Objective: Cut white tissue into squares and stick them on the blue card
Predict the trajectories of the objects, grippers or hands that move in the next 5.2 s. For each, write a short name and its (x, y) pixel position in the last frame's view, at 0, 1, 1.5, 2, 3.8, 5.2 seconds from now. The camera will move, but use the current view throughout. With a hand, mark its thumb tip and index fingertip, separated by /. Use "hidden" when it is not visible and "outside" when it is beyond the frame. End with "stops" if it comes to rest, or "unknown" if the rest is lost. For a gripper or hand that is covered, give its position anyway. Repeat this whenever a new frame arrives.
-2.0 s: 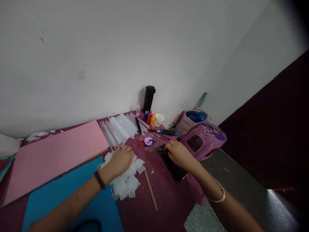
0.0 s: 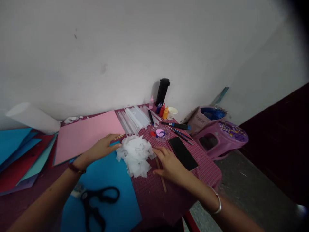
pile of white tissue squares: (136, 155) (137, 158) (136, 148) (140, 140) (17, 216) (17, 216)
left hand: (121, 145)/(122, 135) (130, 167)/(132, 142) (135, 154)/(137, 141) (139, 145)/(138, 142) unknown
right hand: (155, 173)/(151, 152) (144, 172)/(143, 142) (139, 154)/(135, 137) (141, 143)/(134, 140) (102, 223)/(95, 213) (139, 174)/(135, 169)

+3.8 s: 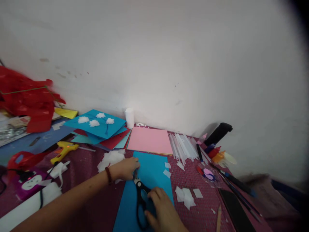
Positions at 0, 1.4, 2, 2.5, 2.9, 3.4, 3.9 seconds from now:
pile of white tissue squares: (111, 160) (111, 160) (111, 160) (111, 160) (111, 160) (111, 160) (111, 170)
small bunch of white tissue squares: (186, 197) (182, 193) (196, 181) (195, 189) (201, 193) (126, 158) hidden
white tissue square: (181, 166) (181, 166) (181, 164) (181, 160) (142, 153) hidden hidden
right hand: (150, 215)/(147, 201) (183, 199)/(180, 190) (196, 180)/(196, 179) (198, 195)/(193, 186) (195, 189)/(195, 189) (126, 159)/(125, 157) (110, 158)/(109, 156)

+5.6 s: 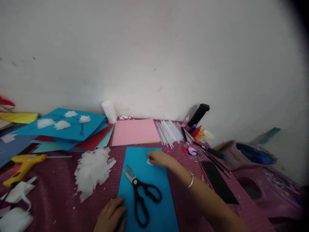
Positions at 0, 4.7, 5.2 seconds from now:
black-handled scissors: (139, 189) (196, 168) (184, 164)
right hand: (152, 162)/(148, 161) (193, 174)/(189, 167) (185, 168)/(186, 162)

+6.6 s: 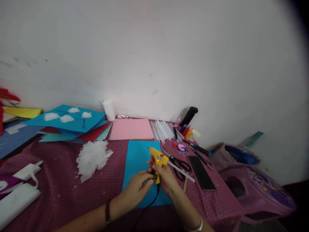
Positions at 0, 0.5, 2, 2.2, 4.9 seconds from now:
yellow hot glue gun: (158, 160) (163, 170) (160, 162) (159, 165) (160, 154)
left hand: (153, 180)/(156, 183) (138, 184)/(139, 186) (119, 172)/(111, 181) (109, 171)/(101, 182) (138, 130)/(137, 128)
right hand: (152, 165)/(152, 157) (159, 168)/(155, 174) (165, 159)/(160, 171) (165, 160)/(159, 173) (166, 154)/(159, 164)

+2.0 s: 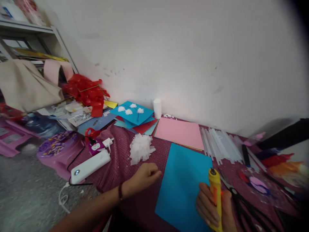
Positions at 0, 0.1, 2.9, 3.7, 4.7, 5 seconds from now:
yellow hot glue gun: (215, 192) (213, 195) (216, 179) outside outside outside
crumpled white tissue wad: hidden hidden (185, 133) (180, 195) (171, 226) outside
left hand: (159, 173)/(151, 178) (150, 167)/(143, 173) (187, 136)/(185, 133) (190, 204)/(192, 200) outside/(177, 219) outside
right hand: (226, 192)/(212, 204) (225, 193)/(210, 206) (229, 186)/(212, 192) (211, 228)/outside outside outside

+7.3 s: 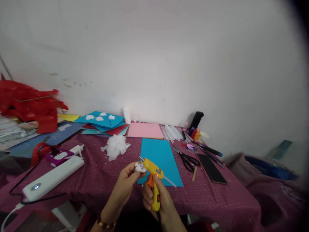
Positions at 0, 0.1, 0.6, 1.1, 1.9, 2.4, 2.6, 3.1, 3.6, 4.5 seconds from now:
yellow hot glue gun: (153, 175) (153, 176) (152, 177) (155, 174) (174, 179) (175, 180) (175, 180) (172, 183) (169, 169) hidden
crumpled white tissue wad: (140, 168) (139, 169) (139, 170) (139, 171) (139, 177) (154, 176) (155, 169) (143, 182) (140, 175) hidden
left hand: (144, 171)/(144, 166) (145, 173)/(144, 166) (150, 172)/(150, 166) (142, 173)/(140, 169) (143, 177)/(142, 182) (170, 182)/(169, 174) (170, 174)/(167, 174) (143, 182)/(146, 185) (140, 175)/(142, 179) (143, 120)/(142, 122)
right hand: (154, 175)/(150, 195) (154, 175)/(149, 197) (154, 175)/(150, 200) (152, 177)/(147, 189) (173, 184)/(165, 202) (169, 193)/(171, 212) (174, 186)/(164, 206) (179, 180)/(168, 195) (173, 167)/(163, 184) unknown

